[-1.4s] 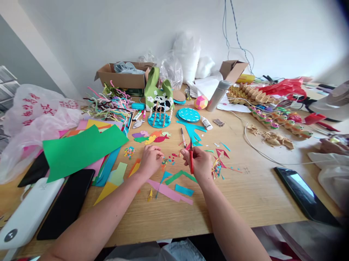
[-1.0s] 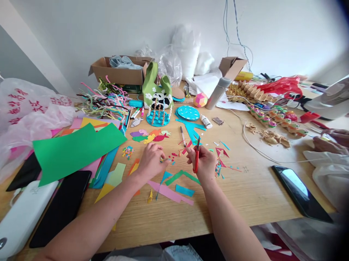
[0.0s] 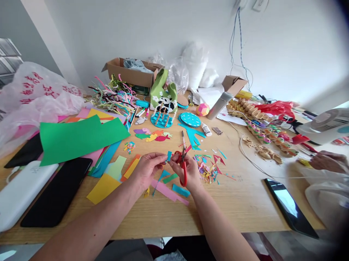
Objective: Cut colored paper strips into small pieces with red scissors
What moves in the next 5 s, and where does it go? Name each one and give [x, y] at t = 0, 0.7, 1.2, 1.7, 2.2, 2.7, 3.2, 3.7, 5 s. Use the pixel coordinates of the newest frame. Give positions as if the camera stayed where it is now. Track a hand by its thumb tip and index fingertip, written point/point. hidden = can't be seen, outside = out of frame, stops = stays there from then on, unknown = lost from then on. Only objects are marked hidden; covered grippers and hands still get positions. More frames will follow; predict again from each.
red scissors: [184, 167] [181, 167] [180, 170] [175, 173] stops
small blue paper piece: [169, 156] [168, 156] [165, 160] [161, 152] [159, 153] [164, 157] stops
left hand: [168, 157]/[166, 156] [168, 158]/[165, 159] [169, 162]/[166, 163] [160, 152]/[158, 152] [158, 151]/[156, 152] [164, 156]/[162, 158] [166, 158]/[164, 161] stops
right hand: [168, 162]/[174, 161] [166, 165]/[173, 163] [168, 169]/[172, 167] [162, 170]/[174, 173] [159, 173]/[169, 178] stops

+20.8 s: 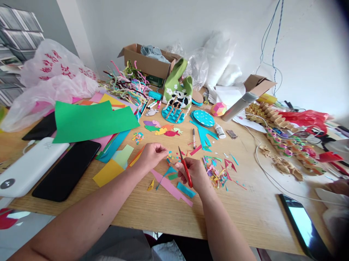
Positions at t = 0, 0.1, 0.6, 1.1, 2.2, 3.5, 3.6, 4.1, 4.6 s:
red scissors: [185, 167] [189, 164] [196, 162] [194, 163] [189, 166] [179, 171] stops
left hand: [170, 153]/[169, 154] [167, 155]/[168, 156] [163, 158]/[169, 158] [171, 152]/[172, 151] [175, 152]/[171, 152] [170, 149]/[166, 147] [170, 148]/[166, 146] [168, 145]/[165, 146] [172, 151]/[168, 150]
right hand: [172, 163]/[181, 171] [175, 159]/[183, 168] [183, 153]/[187, 164] [181, 155]/[187, 165] [176, 158]/[177, 168] [166, 167]/[172, 176] [167, 167]/[173, 175] [165, 166]/[172, 176] [166, 165]/[173, 173]

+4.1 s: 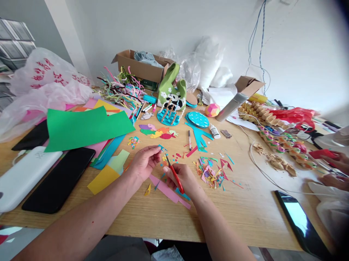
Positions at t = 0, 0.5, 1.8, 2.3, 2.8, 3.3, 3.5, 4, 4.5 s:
small blue paper piece: [161, 148] [165, 153] [167, 156] stops
left hand: [163, 148]/[160, 149] [167, 154]/[164, 153] [169, 158]/[166, 159] stops

